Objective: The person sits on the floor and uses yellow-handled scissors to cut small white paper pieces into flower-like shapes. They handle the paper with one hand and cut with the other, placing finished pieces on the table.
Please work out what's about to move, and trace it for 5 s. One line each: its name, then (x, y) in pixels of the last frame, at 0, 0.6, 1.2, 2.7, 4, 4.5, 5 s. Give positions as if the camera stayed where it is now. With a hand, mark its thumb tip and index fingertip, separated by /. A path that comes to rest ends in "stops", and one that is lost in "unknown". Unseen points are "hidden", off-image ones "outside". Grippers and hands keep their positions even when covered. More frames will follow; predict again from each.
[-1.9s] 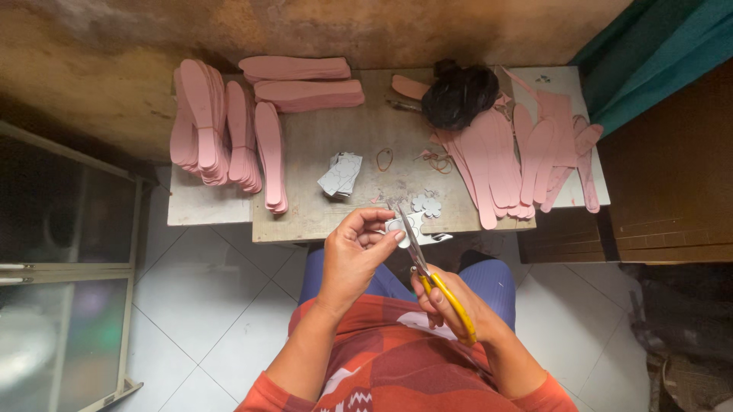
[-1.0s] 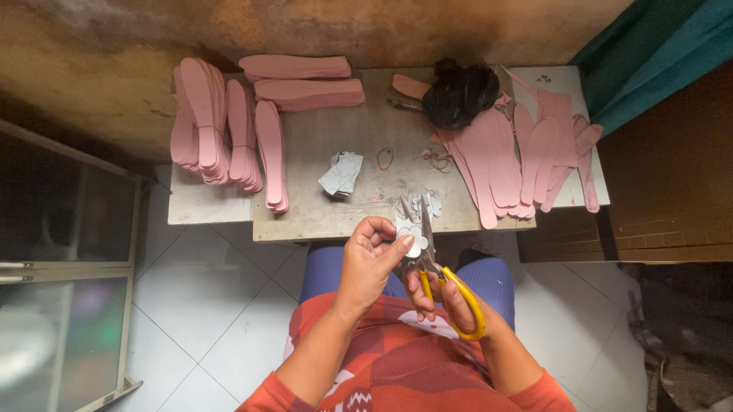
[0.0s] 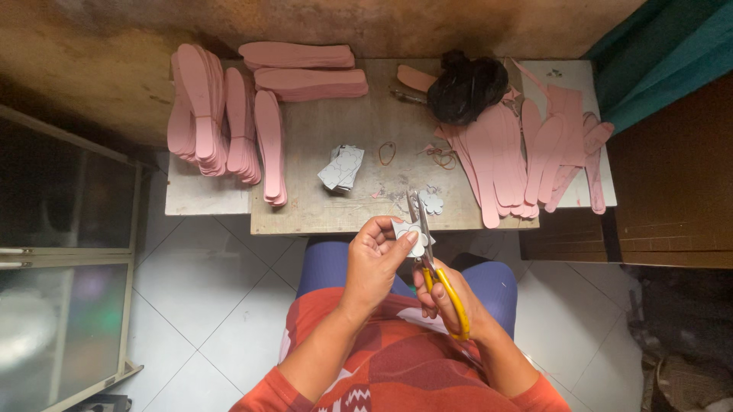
left hand: (411, 236)/(405, 222) (417, 245)/(410, 234) (409, 241)/(401, 222) (415, 243)/(401, 217) (410, 235)/(391, 206) (411, 241)/(392, 205) (401, 235)/(379, 200)

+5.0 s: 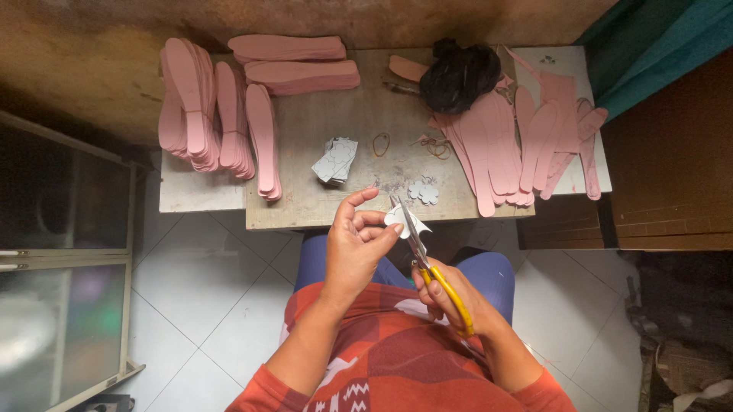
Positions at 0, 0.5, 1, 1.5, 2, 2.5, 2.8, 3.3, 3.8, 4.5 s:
small white paper piece: (402, 222) (408, 227) (408, 229) (417, 231) (419, 234) (428, 235) (430, 234) (426, 237) (428, 240) (415, 239)
left hand: (397, 226)/(375, 191) (403, 232)/(380, 190) (400, 231)/(384, 191) (414, 235)/(409, 224) (414, 241)/(414, 235) (423, 239)/(423, 237) (424, 243)/(419, 244) (421, 236)/(421, 231) (424, 241)/(423, 231) (413, 238)/(408, 223)
right hand: (433, 283)/(420, 287) (437, 285)/(418, 285) (437, 284)/(425, 289) (460, 276)/(410, 279) (452, 283)/(413, 277) (451, 284)/(416, 275) (446, 288)/(417, 272) (442, 285)/(415, 272) (446, 288)/(412, 249) (449, 289)/(423, 284)

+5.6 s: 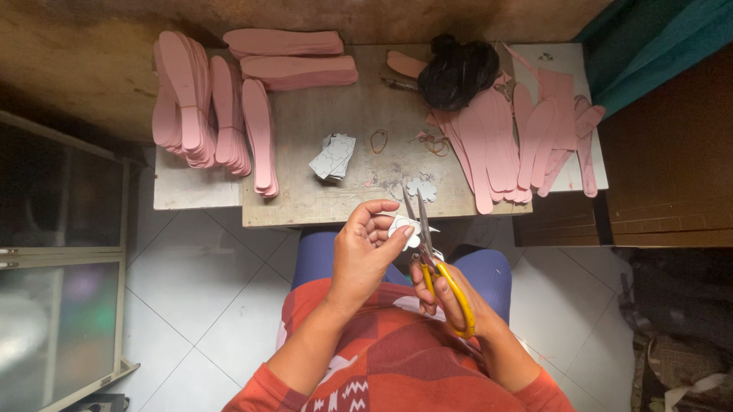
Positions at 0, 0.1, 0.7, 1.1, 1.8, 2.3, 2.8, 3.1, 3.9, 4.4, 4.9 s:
left hand: (408, 229)/(396, 207) (406, 228)/(394, 204) (406, 225)/(387, 196) (415, 231)/(398, 203) (405, 227)/(386, 194) (410, 226)/(393, 200) (412, 229)/(392, 198) (409, 230)/(385, 194) (396, 222)/(369, 186) (407, 228)/(384, 189) (407, 230)/(387, 191)
right hand: (443, 282)/(417, 283) (444, 282)/(419, 284) (440, 281)/(417, 282) (437, 276)/(412, 269) (443, 280)/(418, 282) (439, 279)/(416, 279) (442, 281)/(413, 272) (441, 281)/(418, 276) (431, 286)/(429, 288) (440, 286)/(409, 276) (440, 286)/(421, 282)

